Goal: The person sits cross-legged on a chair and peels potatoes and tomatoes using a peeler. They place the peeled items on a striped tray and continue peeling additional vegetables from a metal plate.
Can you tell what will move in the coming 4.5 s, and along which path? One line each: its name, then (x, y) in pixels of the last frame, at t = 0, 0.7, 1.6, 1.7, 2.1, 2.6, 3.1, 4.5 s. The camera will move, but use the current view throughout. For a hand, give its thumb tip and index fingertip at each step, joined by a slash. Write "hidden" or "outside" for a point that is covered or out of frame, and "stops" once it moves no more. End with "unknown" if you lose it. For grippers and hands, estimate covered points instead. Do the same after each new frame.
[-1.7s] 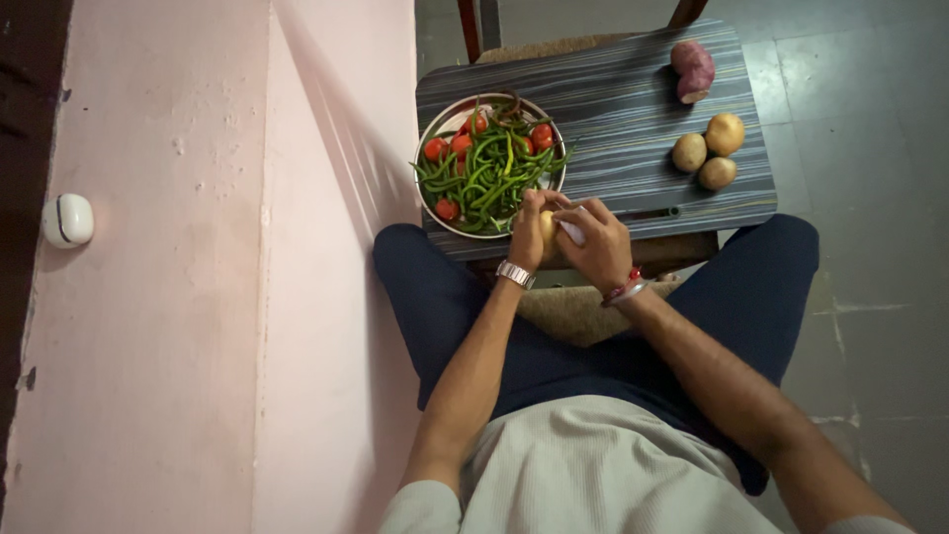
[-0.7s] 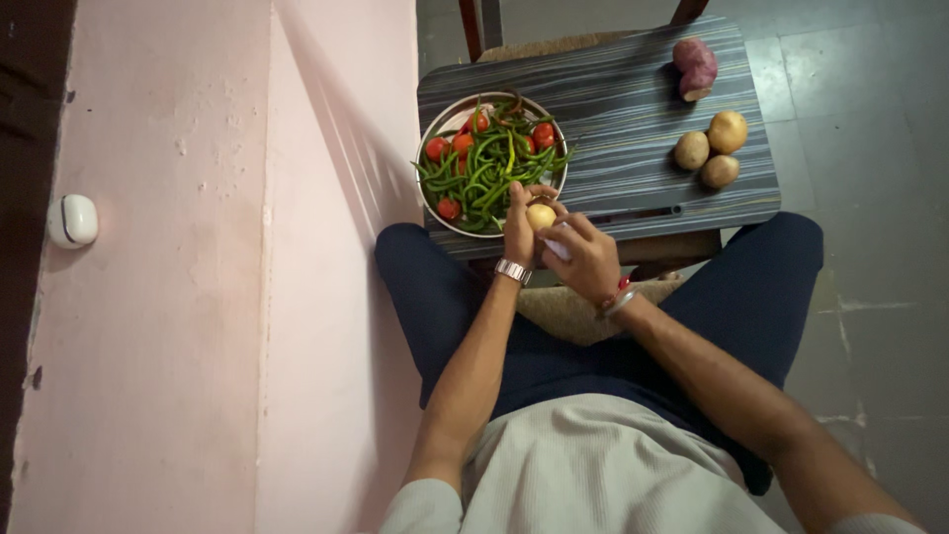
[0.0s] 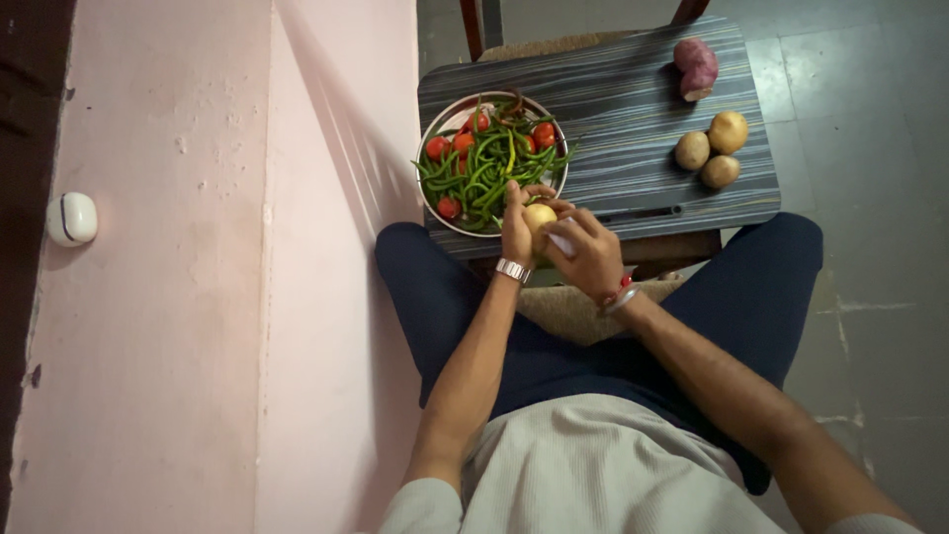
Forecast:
left hand: (506, 185)/(547, 193) (524, 196)/(541, 192) (526, 198)/(540, 194) (520, 196)/(535, 193) (521, 199)/(536, 194) (514, 198)/(530, 193) stops

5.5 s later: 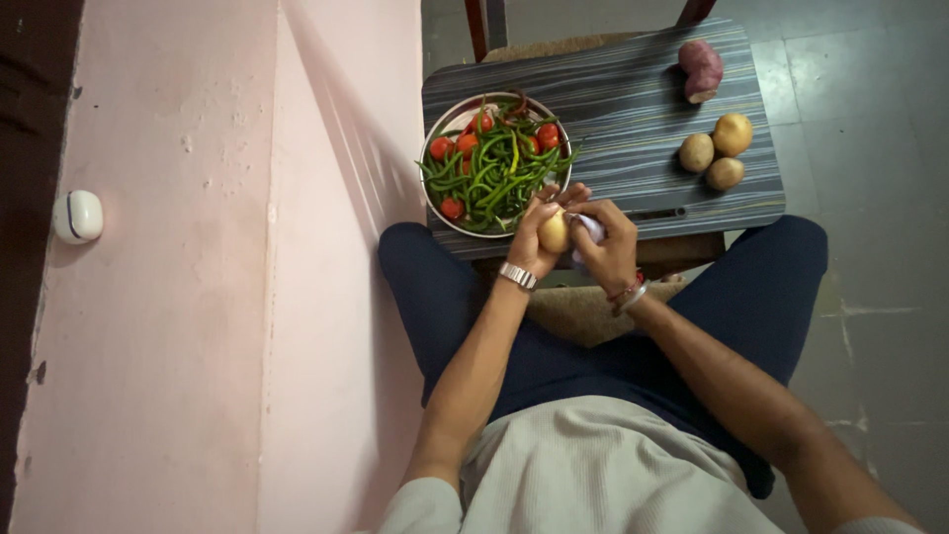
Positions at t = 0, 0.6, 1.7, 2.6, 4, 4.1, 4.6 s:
large yellow potato: (555, 231) (551, 223) (555, 223) (553, 225) (568, 213) (565, 211) (549, 203)
pale lavender cloth: (587, 231) (582, 235) (573, 245) (590, 227) (598, 222) (592, 226) (573, 235)
left hand: (557, 207)/(556, 186) (541, 195)/(546, 196) (550, 201)/(560, 194) (545, 201)/(562, 195) (551, 197)/(572, 189) (546, 194)/(566, 185) (531, 192)/(531, 190)
right hand: (575, 220)/(574, 209) (575, 226)/(571, 216) (559, 241)/(560, 224) (575, 217)/(576, 206) (587, 212)/(586, 199) (581, 218)/(579, 205) (562, 228)/(559, 215)

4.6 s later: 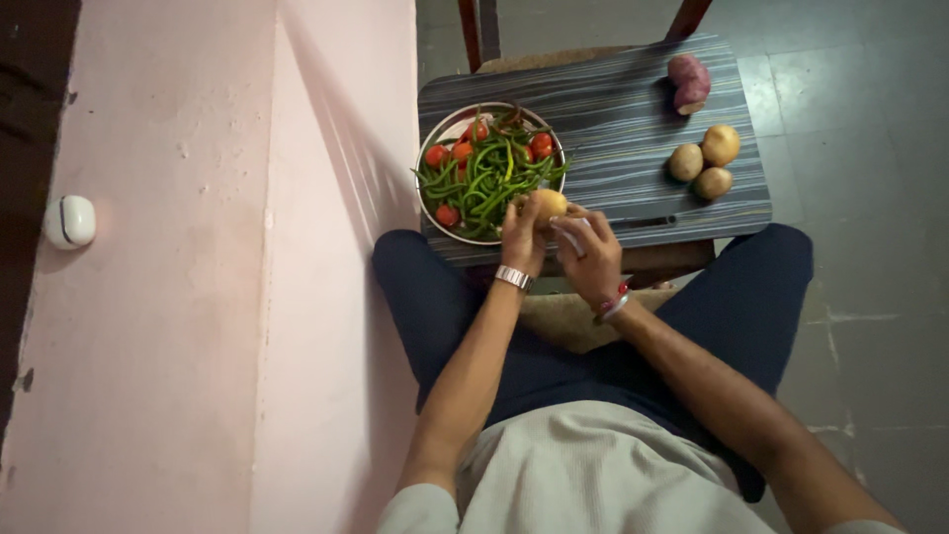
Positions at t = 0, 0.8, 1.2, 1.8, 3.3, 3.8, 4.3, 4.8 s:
large yellow potato: (547, 208) (542, 221) (555, 226) (545, 212) (677, 182) (685, 186) stops
pale lavender cloth: (571, 239) (569, 240) (580, 226) (576, 227) (782, 173) (781, 176) (751, 175) (672, 192)
left hand: (529, 197)/(529, 194) (520, 197)/(543, 205) (540, 198)/(560, 206) (527, 198)/(550, 202) (704, 198)/(653, 170) (712, 208)/(649, 156) (590, 152)/(585, 135) (449, 139)/(431, 139)
right hand: (560, 232)/(557, 219) (559, 238)/(552, 223) (567, 218)/(564, 206) (568, 222)/(562, 209) (781, 154)/(786, 144) (782, 157)/(787, 145) (748, 163)/(750, 148) (663, 174)/(665, 164)

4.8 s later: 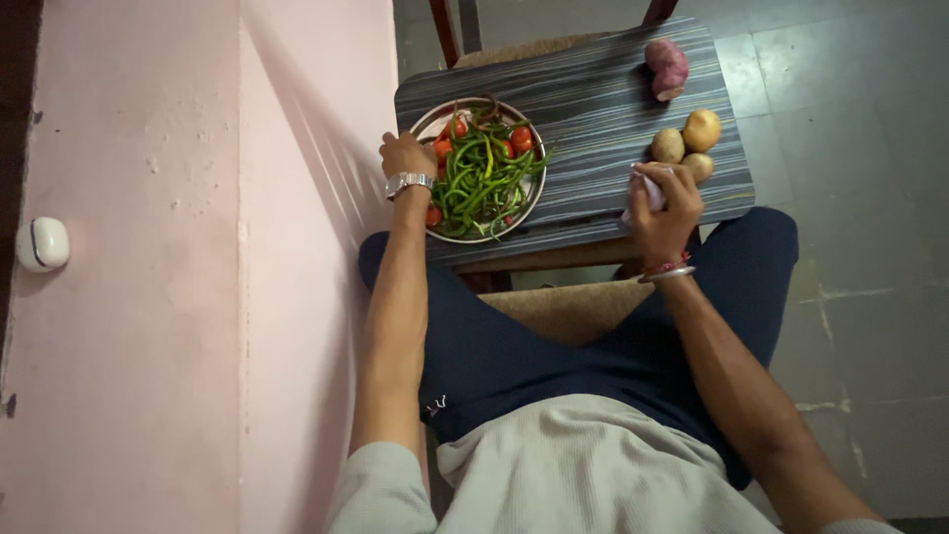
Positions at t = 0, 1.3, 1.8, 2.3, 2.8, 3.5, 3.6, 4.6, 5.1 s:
red tomato: (429, 151) (408, 133) (546, 184) (560, 205) (556, 200) (560, 205) (561, 208) stops
pale lavender cloth: (648, 193) (608, 210) (611, 210) (588, 222) (576, 228) (567, 230) (580, 219) (568, 231) (569, 232)
left hand: (429, 146)/(411, 147) (419, 134)/(397, 122) (534, 172)/(545, 178) (550, 194)/(560, 195) (543, 195)/(552, 196) (542, 198)/(566, 195) (545, 198)/(568, 196) (542, 198)/(554, 198) (546, 200)/(553, 198)
right hand: (638, 175)/(640, 165) (593, 199)/(592, 188) (598, 198)/(597, 187) (576, 219)/(574, 201) (562, 223)/(560, 206) (558, 225)/(558, 209) (569, 214)/(569, 199) (557, 228)/(556, 211) (559, 227)/(558, 212)

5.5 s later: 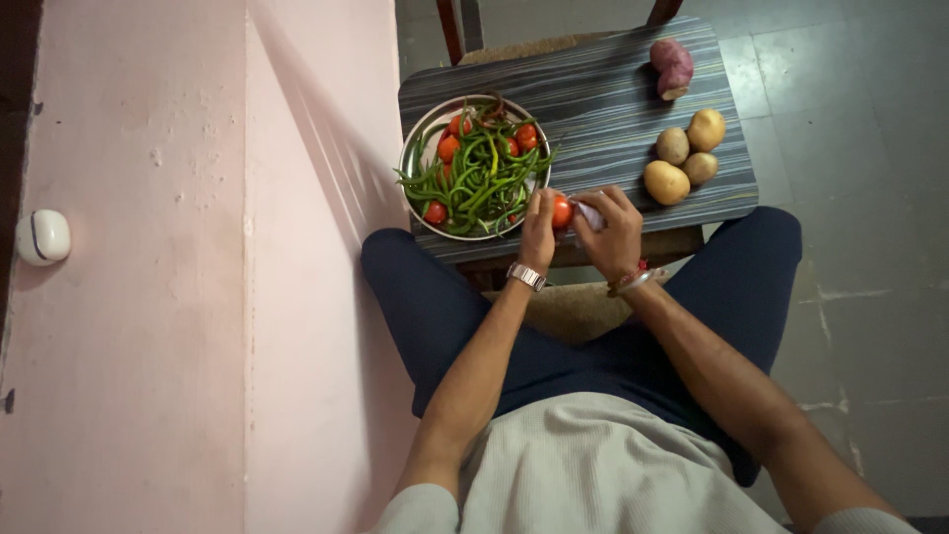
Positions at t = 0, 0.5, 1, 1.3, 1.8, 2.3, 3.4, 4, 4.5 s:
red tomato: (560, 211) (554, 222) (540, 218) stops
pale lavender cloth: (590, 217) (576, 228) (554, 246) (571, 229) (574, 225) (578, 224) (563, 242) (574, 233) (577, 232)
left hand: (543, 193)/(561, 200) (540, 192)/(556, 213) (522, 193)/(542, 210) (521, 191)/(544, 205) (531, 194)/(549, 204) (549, 204)/(547, 206) (523, 190)/(552, 209) stops
right hand: (577, 209)/(576, 195) (563, 223)/(564, 208) (545, 248)/(543, 229) (558, 227)/(557, 209) (565, 222)/(564, 203) (563, 220)/(562, 204) (550, 240)/(549, 223) (561, 228)/(560, 212) (563, 226)/(561, 210)

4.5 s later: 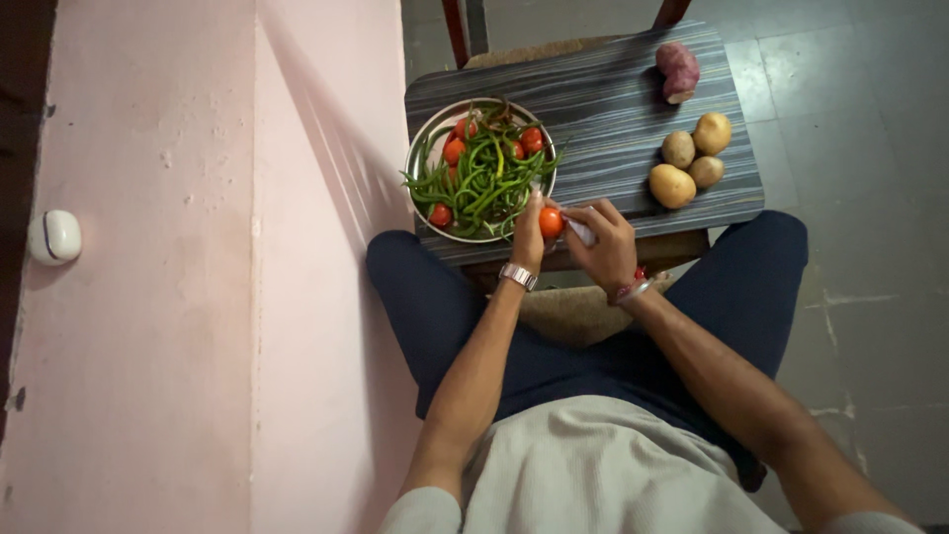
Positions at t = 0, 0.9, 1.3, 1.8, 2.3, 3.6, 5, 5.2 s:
pale lavender cloth: (581, 233) (559, 245) (587, 225) (570, 237) (562, 244) (586, 225) (580, 229) (566, 237)
left hand: (530, 193)/(555, 210) (514, 191)/(551, 205) (532, 196)/(557, 207) (528, 192)/(553, 210) (532, 190)/(558, 197) (556, 197)/(567, 203) (539, 197)/(559, 194) (529, 197)/(552, 190)
right hand: (568, 226)/(566, 210) (547, 242)/(547, 224) (572, 218)/(575, 204) (557, 233)/(557, 215) (550, 242)/(550, 224) (575, 220)/(575, 204) (567, 223)/(569, 205) (551, 232)/(555, 216)

